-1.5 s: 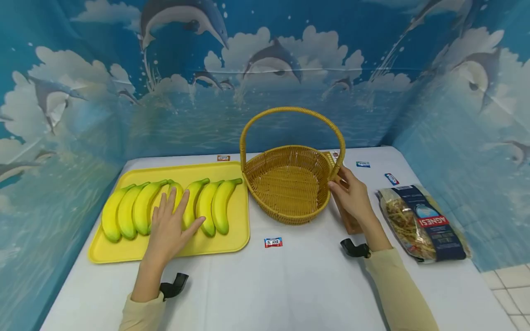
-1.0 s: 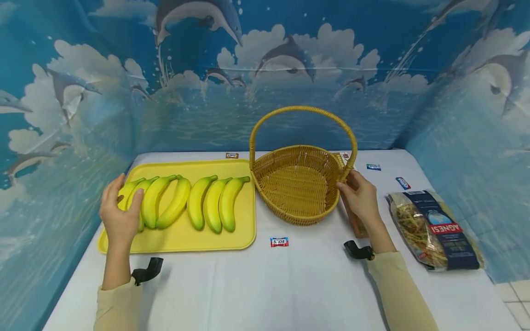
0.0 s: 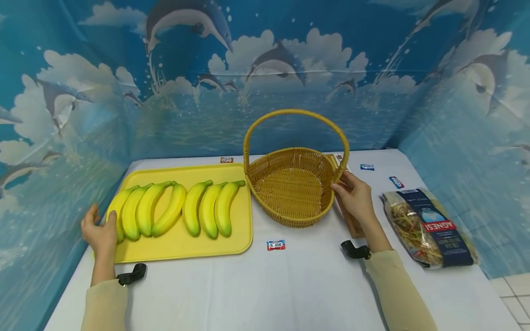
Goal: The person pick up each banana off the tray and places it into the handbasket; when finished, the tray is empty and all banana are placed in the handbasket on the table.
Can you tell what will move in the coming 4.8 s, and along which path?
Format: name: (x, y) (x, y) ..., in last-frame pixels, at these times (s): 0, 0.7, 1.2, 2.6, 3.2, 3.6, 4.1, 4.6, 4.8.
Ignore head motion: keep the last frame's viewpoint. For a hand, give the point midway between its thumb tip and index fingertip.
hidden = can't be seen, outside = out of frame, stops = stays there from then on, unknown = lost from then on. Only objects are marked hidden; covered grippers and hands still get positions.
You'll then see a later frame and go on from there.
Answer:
yellow banana: (115, 210) (116, 209) (113, 205) (274, 168) (273, 169) (272, 170) (272, 172) (272, 182) (272, 182)
left hand: (110, 207) (115, 215) (112, 214) (281, 168) (280, 170) (279, 170) (278, 171) (278, 174) (264, 183)

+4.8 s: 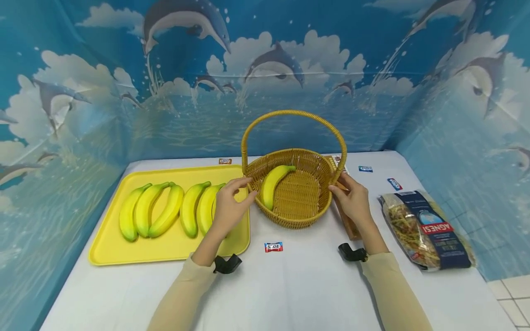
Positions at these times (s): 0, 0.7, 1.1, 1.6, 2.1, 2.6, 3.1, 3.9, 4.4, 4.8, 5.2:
yellow banana: (127, 212) (127, 212) (127, 212) (125, 209) (125, 210) (133, 187) (222, 181) (284, 172) (284, 178) (283, 178) (282, 183)
left hand: (261, 184) (131, 187) (120, 198) (126, 207) (127, 214) (138, 192) (226, 185) (292, 174) (291, 181) (291, 183) (290, 187)

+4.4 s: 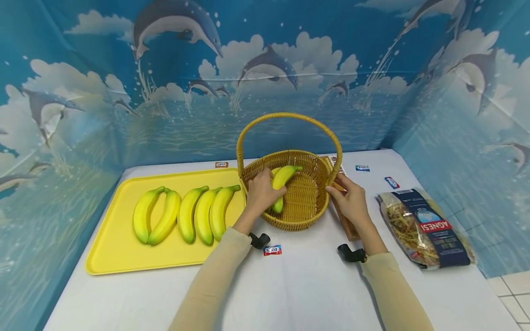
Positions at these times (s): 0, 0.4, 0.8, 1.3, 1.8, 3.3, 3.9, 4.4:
yellow banana: (141, 214) (141, 214) (141, 214) (141, 214) (141, 214) (142, 210) (138, 204) (173, 191)
left hand: (287, 183) (287, 185) (287, 189) (286, 188) (283, 192) (146, 209) (140, 205) (180, 191)

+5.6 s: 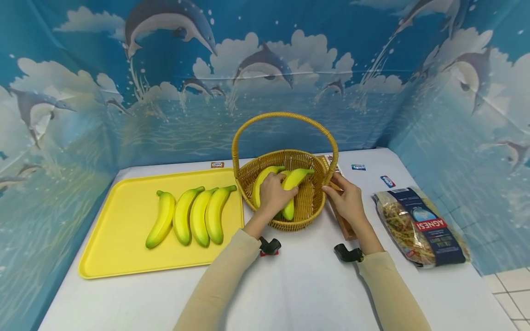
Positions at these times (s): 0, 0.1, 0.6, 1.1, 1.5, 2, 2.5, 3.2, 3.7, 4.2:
yellow banana: (164, 221) (164, 221) (164, 221) (164, 221) (164, 221) (164, 221) (164, 221) (164, 214) (164, 200) (227, 192)
left hand: (301, 180) (300, 181) (300, 187) (301, 185) (295, 189) (193, 193) (160, 204) (171, 217) (170, 206) (231, 200)

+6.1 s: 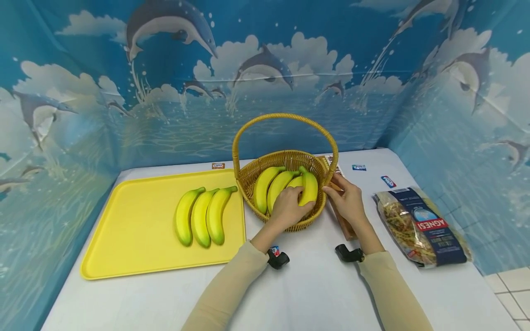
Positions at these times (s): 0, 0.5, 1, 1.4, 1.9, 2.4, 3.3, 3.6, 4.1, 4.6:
yellow banana: (182, 216) (182, 216) (182, 216) (182, 216) (182, 216) (184, 212) (247, 189) (264, 172) stops
left hand: (317, 195) (318, 194) (227, 186) (184, 188) (187, 197) (191, 205) (255, 184) (273, 169) (273, 167) (271, 171)

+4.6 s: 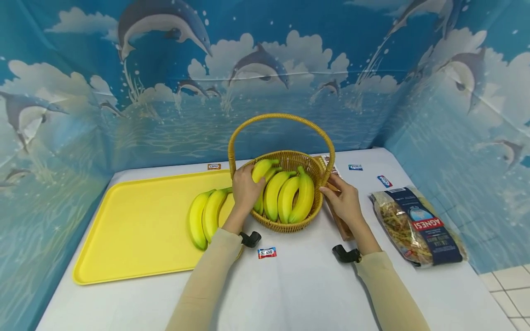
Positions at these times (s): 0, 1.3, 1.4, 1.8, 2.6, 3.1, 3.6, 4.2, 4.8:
yellow banana: (195, 219) (195, 219) (195, 219) (195, 219) (193, 215) (206, 211) (265, 188) (272, 180) (271, 185)
left hand: (268, 171) (211, 187) (200, 190) (194, 196) (201, 207) (215, 200) (271, 179) (279, 175) (280, 176)

